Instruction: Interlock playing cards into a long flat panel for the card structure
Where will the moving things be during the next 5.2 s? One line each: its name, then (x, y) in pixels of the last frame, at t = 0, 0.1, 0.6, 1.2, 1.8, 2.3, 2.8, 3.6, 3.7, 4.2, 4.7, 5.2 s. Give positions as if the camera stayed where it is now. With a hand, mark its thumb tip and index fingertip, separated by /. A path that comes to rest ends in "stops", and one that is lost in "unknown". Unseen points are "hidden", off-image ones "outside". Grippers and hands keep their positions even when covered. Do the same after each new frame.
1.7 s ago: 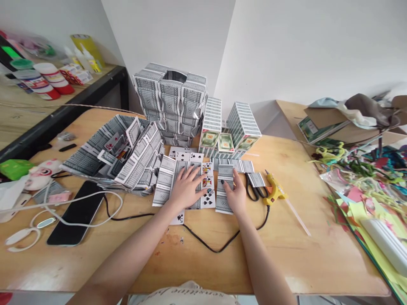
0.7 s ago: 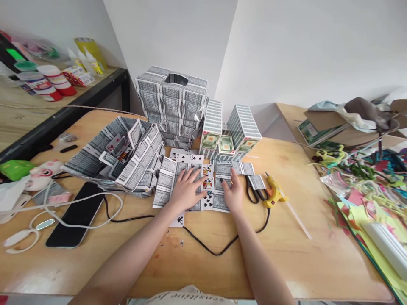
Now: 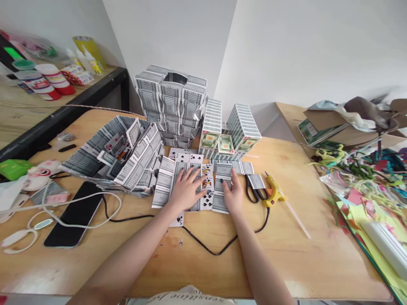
right hand: (224, 181)/(232, 169) (224, 181)/(232, 168) (222, 181)/(230, 167) (221, 180)/(228, 167) (222, 181)/(228, 167) (221, 180)/(227, 168) (221, 181)/(227, 168) (220, 181)/(225, 168) (221, 180)/(225, 169) (221, 172)/(224, 169) stops

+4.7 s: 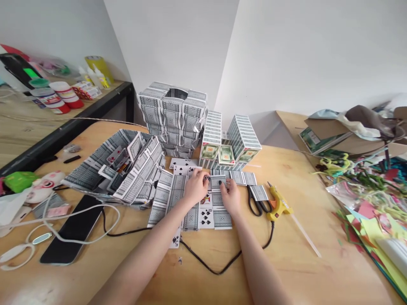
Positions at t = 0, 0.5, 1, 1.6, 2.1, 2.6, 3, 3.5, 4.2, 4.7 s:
right hand: (222, 183)/(223, 183) (222, 184)/(224, 182) (223, 184)/(225, 174) (222, 185)/(224, 176) (220, 186)/(224, 176) (218, 185)/(222, 176) (218, 184)/(221, 172) (218, 184)/(221, 172) (215, 186)/(219, 172) (215, 187)/(217, 174)

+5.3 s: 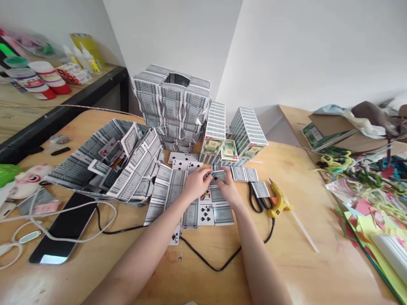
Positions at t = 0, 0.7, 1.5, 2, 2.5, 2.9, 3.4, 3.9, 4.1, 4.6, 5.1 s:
left hand: (210, 176)/(213, 171) (211, 176)/(212, 172) (210, 174)/(211, 171) (205, 178)/(205, 178) (210, 222)/(214, 209) (205, 212)/(212, 210) (206, 219)/(212, 211) stops
right hand: (217, 179)/(219, 170) (219, 202)/(215, 200) (217, 199)/(216, 196) (221, 195)/(218, 196) (222, 193)/(223, 183) (222, 192)/(224, 181) (222, 191)/(225, 181) (222, 191)/(224, 179) (222, 192)/(225, 179) (225, 193)/(229, 181) (226, 193)/(229, 181)

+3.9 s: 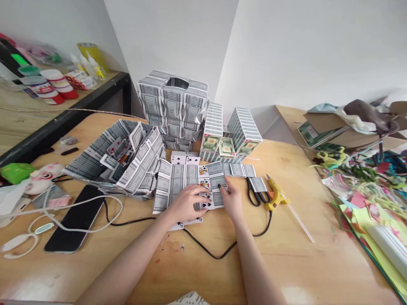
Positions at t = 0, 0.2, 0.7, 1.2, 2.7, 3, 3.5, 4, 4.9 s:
left hand: (206, 209)/(210, 204) (206, 208)/(210, 204) (206, 208)/(209, 203) (205, 209)/(209, 203) (201, 193)/(209, 187) (199, 190)/(206, 182) (207, 186)/(209, 180) stops
right hand: (221, 185)/(223, 175) (221, 186)/(224, 175) (224, 187)/(228, 177) (224, 187)/(228, 177) (220, 185)/(219, 191) (221, 186)/(220, 192) (219, 185)/(220, 183) stops

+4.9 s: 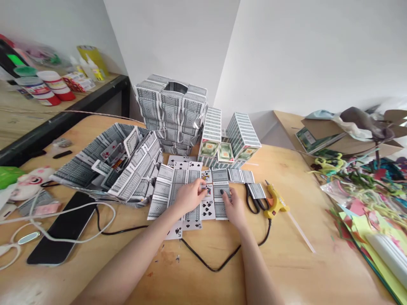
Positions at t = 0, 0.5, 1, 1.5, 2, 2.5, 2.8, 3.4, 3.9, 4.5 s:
left hand: (206, 191)/(205, 186) (207, 199)/(208, 195) (208, 204)/(208, 201) (207, 203)/(207, 202) (206, 201)/(206, 200) (207, 202)/(208, 202) (208, 204)/(208, 203) (207, 197)/(209, 193) (211, 203)/(212, 187) (208, 197)/(210, 187)

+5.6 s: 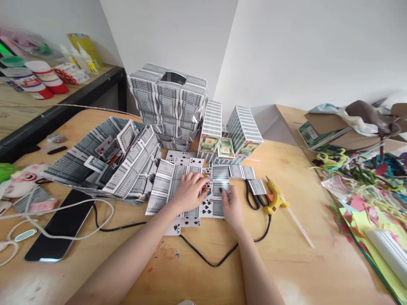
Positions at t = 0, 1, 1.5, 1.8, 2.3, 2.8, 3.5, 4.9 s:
left hand: (207, 193)/(211, 182) (207, 194)/(212, 183) (208, 193)/(211, 183) (205, 189)/(209, 183) (204, 186)/(209, 182) (203, 180)/(206, 169) (206, 169)/(205, 167) (205, 168)/(204, 166)
right hand: (224, 191)/(222, 191) (223, 190)/(221, 188) (223, 190)/(221, 187) (222, 190)/(221, 190) (216, 192)/(219, 186) (219, 190)/(219, 186) (224, 183)/(217, 187) (221, 181)/(221, 185)

